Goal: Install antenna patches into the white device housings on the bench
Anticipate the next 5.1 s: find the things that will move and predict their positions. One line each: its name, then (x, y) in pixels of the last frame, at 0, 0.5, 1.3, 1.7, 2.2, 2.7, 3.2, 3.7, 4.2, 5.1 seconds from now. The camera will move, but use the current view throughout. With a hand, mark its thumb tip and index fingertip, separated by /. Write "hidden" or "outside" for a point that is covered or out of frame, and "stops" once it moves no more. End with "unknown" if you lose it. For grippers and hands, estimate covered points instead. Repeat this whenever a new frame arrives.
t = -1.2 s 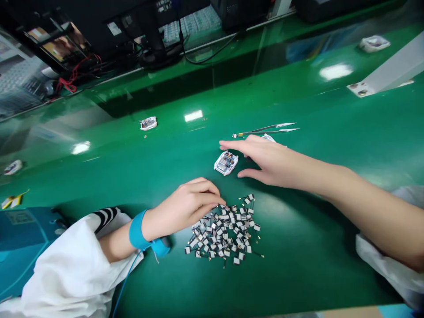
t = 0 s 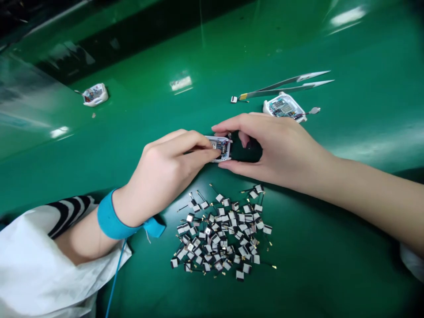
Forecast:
white device housing: (219, 148) (220, 150) (222, 150) (222, 149) (222, 149) (221, 149) (221, 150) (219, 150) (219, 150) (211, 159)
black pointed stick tool: (252, 144) (253, 144) (252, 144) (252, 144) (253, 143) (271, 122) (243, 139) (238, 152) (235, 152) hidden
small antenna patch with lead: (215, 146) (220, 149) (224, 149) (224, 149) (224, 148) hidden hidden hidden hidden hidden
left hand: (216, 160)/(223, 160) (214, 159)/(224, 158) (215, 155)/(225, 155) (215, 155)/(223, 154) (218, 156)/(224, 154) (213, 155)/(224, 152) (214, 155)/(220, 155) (213, 154)/(215, 156) (211, 154)/(215, 157) (189, 160)/(211, 115)
right hand: (225, 161)/(215, 134) (223, 163)/(216, 135) (224, 161)/(222, 140) (226, 160)/(222, 140) (225, 161)/(221, 140) (249, 141)/(239, 130) (240, 142)/(238, 142) (235, 156)/(233, 156) (233, 154)/(226, 156) (238, 142)/(238, 147)

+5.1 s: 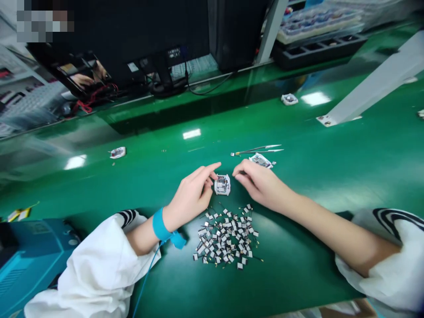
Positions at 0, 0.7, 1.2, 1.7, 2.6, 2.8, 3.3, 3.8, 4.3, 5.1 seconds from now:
white device housing: (223, 185) (219, 184) (222, 186) (223, 185) (221, 185) (220, 187) (220, 185) (204, 153) (170, 144) (170, 144)
white device housing: (261, 162) (261, 162) (261, 162) (261, 162) (261, 162) (261, 162) (261, 162) (261, 162) (243, 168) (240, 176)
left hand: (211, 184)/(223, 163) (225, 195)/(226, 164) (227, 199)/(225, 165) (229, 196)/(220, 165) (229, 197)/(219, 171) (229, 198)/(219, 174) (228, 197)/(220, 173) (206, 162)/(196, 143) (227, 210)/(225, 216) (222, 203)/(226, 201)
right hand: (236, 176)/(237, 179) (224, 181)/(223, 180) (221, 179)/(223, 179) (222, 176)/(222, 178) (223, 178)/(222, 178) (223, 179)/(226, 181) (221, 178)/(223, 179) (250, 157)/(239, 151) (246, 175)/(244, 164) (240, 186)/(233, 161)

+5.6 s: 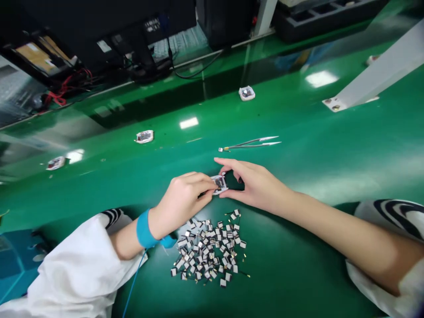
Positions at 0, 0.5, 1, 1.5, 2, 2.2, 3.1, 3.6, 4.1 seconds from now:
black pointed stick tool: hidden (240, 179) (241, 180) hidden hidden hidden (243, 179) (243, 179) (231, 176)
right hand: (223, 194)/(216, 160) (222, 193)/(216, 166) (222, 192)/(217, 173) (221, 194)/(215, 175) (223, 190)/(223, 181) (222, 200)/(215, 163) (224, 195)/(217, 168) (225, 195)/(219, 168) (237, 173)/(238, 179)

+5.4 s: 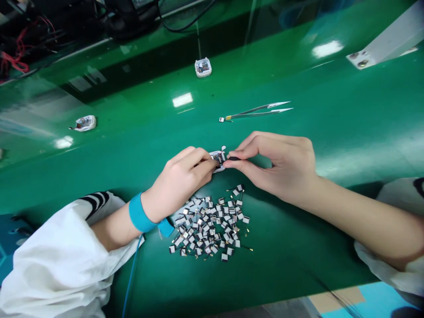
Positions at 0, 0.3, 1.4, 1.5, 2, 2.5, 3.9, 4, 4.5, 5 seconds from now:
black pointed stick tool: (233, 158) (232, 160) (254, 144) (253, 145) (244, 152) (241, 154) (233, 161) (233, 161) (233, 152) hidden
left hand: (216, 168)/(215, 168) (216, 169)/(213, 168) (216, 170)/(217, 165) (216, 170)/(216, 166) (216, 170)/(215, 166) (217, 170)/(214, 167) (216, 170)/(210, 170) (217, 170)/(212, 170) (218, 173)/(214, 168) (212, 174)/(229, 135)
right hand: (232, 160)/(239, 168) (230, 161)/(239, 167) (244, 150)/(263, 153) (242, 151)/(261, 154) (235, 155)/(250, 159) (235, 157)/(248, 160) (227, 162)/(242, 171) (226, 163)/(243, 172) (228, 156)/(245, 158) (218, 164)/(227, 162)

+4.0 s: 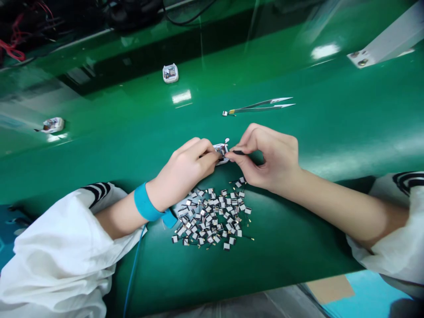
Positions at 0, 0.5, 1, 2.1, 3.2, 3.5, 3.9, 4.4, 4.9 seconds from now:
white device housing: (221, 153) (220, 153) (220, 156) (206, 153) (208, 159) (207, 157) (193, 150) (114, 127) (72, 94)
black pointed stick tool: (237, 152) (238, 143) hidden hidden hidden hidden hidden hidden hidden
left hand: (221, 162)/(215, 163) (221, 164)/(217, 161) (215, 166)/(234, 126) (215, 165)/(210, 123) (216, 172)/(210, 138) (216, 172)/(210, 137) (200, 160)/(196, 132) (149, 129)/(128, 103) (112, 109)/(86, 89)
right hand: (231, 154)/(247, 162) (233, 146)/(250, 148) (222, 156)/(230, 154) (218, 141)/(215, 146) (213, 151)/(219, 152) (212, 149)/(215, 150) (197, 142)/(201, 139) (133, 123)/(135, 124) (119, 75)/(107, 75)

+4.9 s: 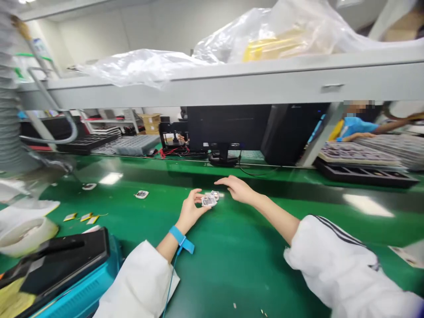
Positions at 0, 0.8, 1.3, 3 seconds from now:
white device housing: (209, 201) (196, 199) stops
white device housing: (215, 194) (270, 261) (276, 269) (277, 287)
left hand: (210, 206)/(203, 191) outside outside (257, 256)/(262, 251)
right hand: (223, 193)/(216, 189) (279, 274)/(272, 256) (291, 289)/(280, 263) (289, 305)/(293, 284)

